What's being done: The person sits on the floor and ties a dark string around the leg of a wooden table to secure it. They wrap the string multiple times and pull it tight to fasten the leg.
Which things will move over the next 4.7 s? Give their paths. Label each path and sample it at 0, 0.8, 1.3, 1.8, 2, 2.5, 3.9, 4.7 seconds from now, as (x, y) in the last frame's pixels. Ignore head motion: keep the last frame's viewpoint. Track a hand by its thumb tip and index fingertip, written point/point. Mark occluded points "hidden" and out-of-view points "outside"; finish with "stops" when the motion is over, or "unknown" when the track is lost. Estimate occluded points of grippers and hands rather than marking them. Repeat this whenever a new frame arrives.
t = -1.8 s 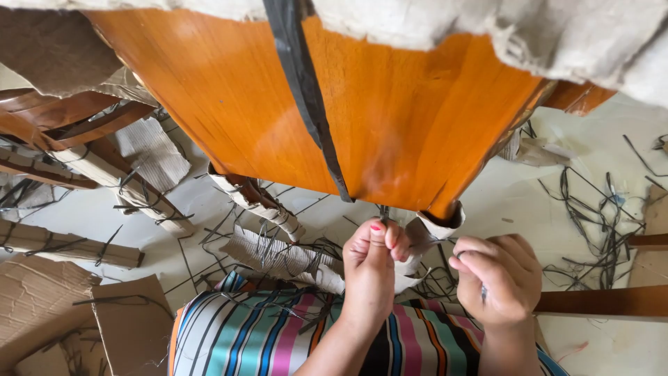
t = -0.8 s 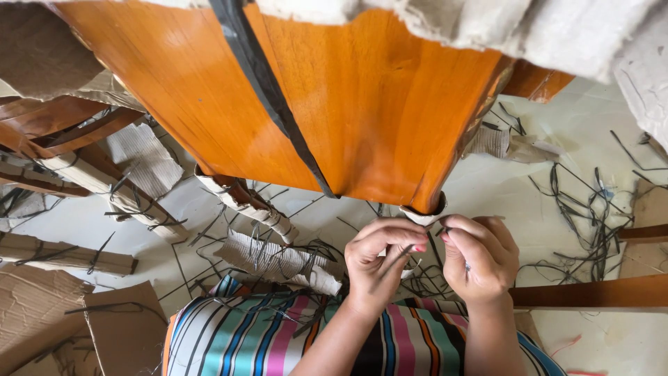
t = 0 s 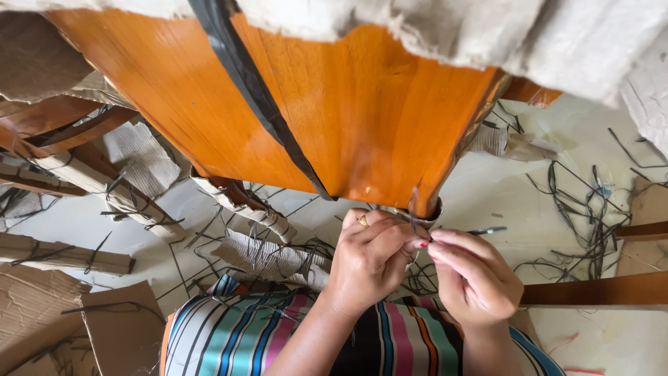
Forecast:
dark plastic string: (428, 235) (422, 229) (423, 225) (422, 230) (423, 227) (423, 223) (414, 227) (414, 227)
dark plastic string: hidden hidden hidden hidden hidden hidden (360, 268) (376, 270)
left hand: (416, 234)/(419, 237) (412, 245)/(400, 207) (414, 229)/(408, 223) (417, 238)/(405, 233) (413, 243)/(420, 237) (421, 242)/(419, 232) (316, 356)/(323, 364) (381, 280)/(389, 283)
right hand: (436, 244)/(437, 247) (439, 233)/(429, 232) (437, 232)/(430, 232) (433, 237)/(428, 240) (432, 240)/(427, 244) (432, 240)/(426, 235) (368, 274)/(367, 274) (425, 319)/(432, 331)

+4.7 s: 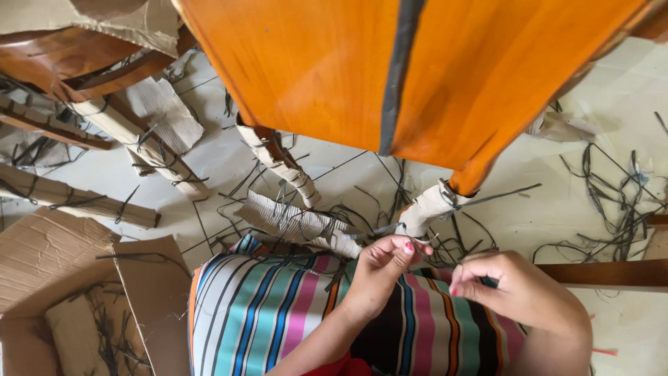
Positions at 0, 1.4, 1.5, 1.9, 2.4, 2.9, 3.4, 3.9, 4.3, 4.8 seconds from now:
dark plastic string: (407, 238) (459, 212) (452, 209) (429, 213) (440, 228) (445, 232) (459, 223) (440, 223) (438, 219) (453, 215)
left hand: (412, 248)/(420, 251) (365, 197)/(363, 160) (396, 190)/(398, 155) (392, 203)/(395, 199) (440, 218)/(437, 223) (447, 218)/(446, 220) (450, 225)/(447, 221) (447, 227)/(437, 217) (441, 223)/(439, 215) (438, 224)/(441, 213)
right hand: (452, 288)/(457, 300) (464, 187)/(449, 185) (457, 187)/(445, 188) (460, 201)/(457, 201) (453, 239)/(453, 234) (444, 252)/(441, 247) (463, 233)/(466, 227) (456, 221)/(447, 218) (445, 220)/(450, 223) (471, 216)/(472, 208)

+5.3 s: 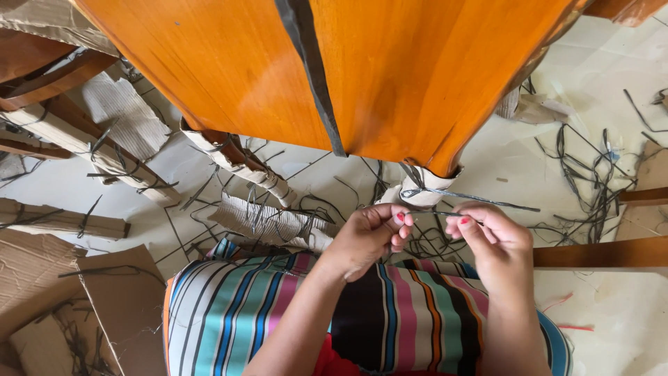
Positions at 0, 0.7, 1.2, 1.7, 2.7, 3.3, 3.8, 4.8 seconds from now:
dark plastic string: (430, 212) (414, 211) (437, 224) (430, 213) (423, 223) (418, 218) (421, 213) (411, 203)
left hand: (403, 217)/(413, 220) (384, 204)/(394, 223) (410, 216)/(428, 220) (420, 216)/(429, 216) (404, 250)/(399, 233) (403, 254)/(407, 248) (415, 215)/(387, 217) (375, 208)/(360, 195)
right hand: (462, 217)/(452, 223) (476, 186)/(476, 193) (472, 243)/(464, 249) (434, 224)/(432, 218) (433, 224)/(427, 224) (421, 213)/(420, 210) (425, 214)/(418, 215) (450, 216)/(462, 191)

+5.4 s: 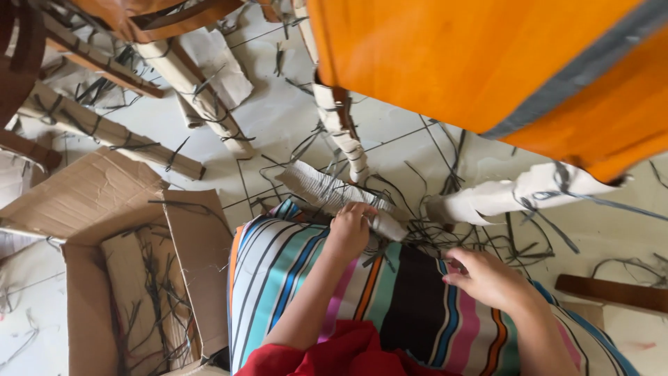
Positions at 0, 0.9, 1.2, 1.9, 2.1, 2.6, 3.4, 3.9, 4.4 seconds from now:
dark plastic string: (367, 208) (466, 245) (539, 246) (514, 213) (484, 201) (465, 218) (480, 233) (495, 224) (492, 222)
left hand: (361, 217)/(373, 213) (441, 282)/(461, 274) (445, 264)/(460, 252) (475, 175)/(489, 141) (477, 175)/(485, 165) (418, 210)/(431, 201) (476, 243)/(475, 249) (484, 216)/(483, 225) (484, 220)/(486, 223)
right hand: (446, 278)/(447, 256) (476, 248)/(457, 236) (561, 257)/(554, 259) (542, 187)/(562, 161) (525, 185)/(543, 163) (506, 215)/(505, 214) (488, 233)/(472, 238) (514, 241)/(509, 234) (494, 231)/(496, 226)

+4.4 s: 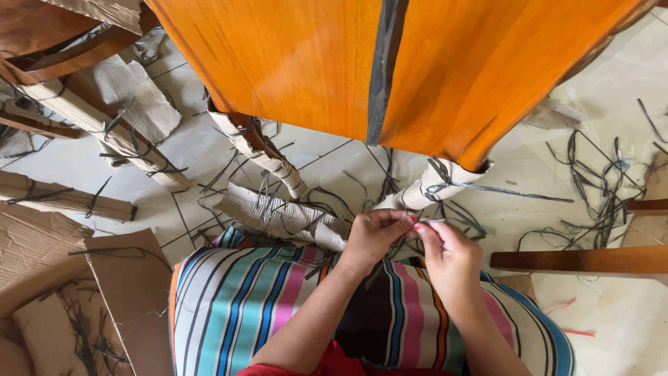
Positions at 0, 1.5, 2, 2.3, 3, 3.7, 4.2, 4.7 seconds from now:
dark plastic string: (419, 220) (410, 213) (405, 213) (411, 209) (423, 214) (419, 225) (422, 221) (414, 219)
left hand: (412, 220)/(415, 222) (371, 198)/(375, 211) (376, 191)/(378, 200) (374, 197)/(373, 205) (415, 212)/(414, 207) (413, 216)/(418, 213) stops
right hand: (421, 229)/(423, 223) (427, 225)/(426, 223) (429, 223)/(428, 231) (432, 198)/(434, 205) (436, 233)/(431, 237) (438, 238)/(432, 231) (430, 219)/(429, 219) (420, 223)/(415, 218)

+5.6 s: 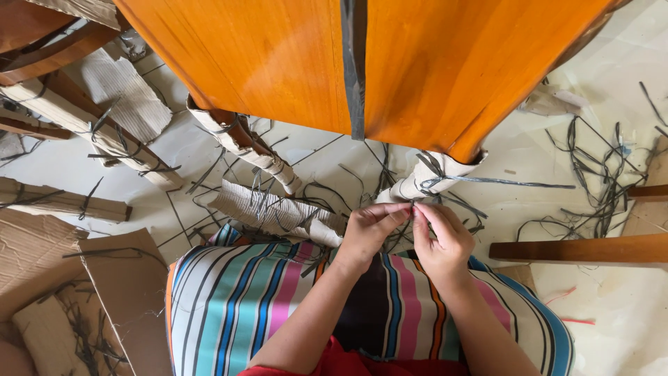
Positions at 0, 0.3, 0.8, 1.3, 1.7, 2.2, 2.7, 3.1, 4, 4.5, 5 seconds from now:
dark plastic string: (412, 209) (412, 211) (414, 214) (414, 211) (406, 210) (404, 197) stops
dark plastic string: hidden hidden hidden hidden hidden hidden hidden (283, 228) (292, 234) (341, 265) (382, 250)
left hand: (410, 206)/(412, 203) (405, 206)/(412, 207) (408, 228)/(421, 214) (418, 213)/(414, 204) (397, 208)/(402, 209) (349, 201)/(355, 193) (351, 289)/(353, 275) (354, 295)/(356, 268) (364, 316)/(367, 280) (280, 250)/(296, 249) (317, 299)/(282, 311)
right hand: (419, 208)/(417, 203) (419, 212)/(420, 206) (418, 208)/(414, 205) (423, 208)/(414, 208) (406, 216)/(411, 210) (444, 207)/(448, 197) (365, 244)/(363, 241) (292, 235)/(290, 235) (307, 250)/(301, 237) (393, 271)/(389, 271) (449, 234)/(449, 232)

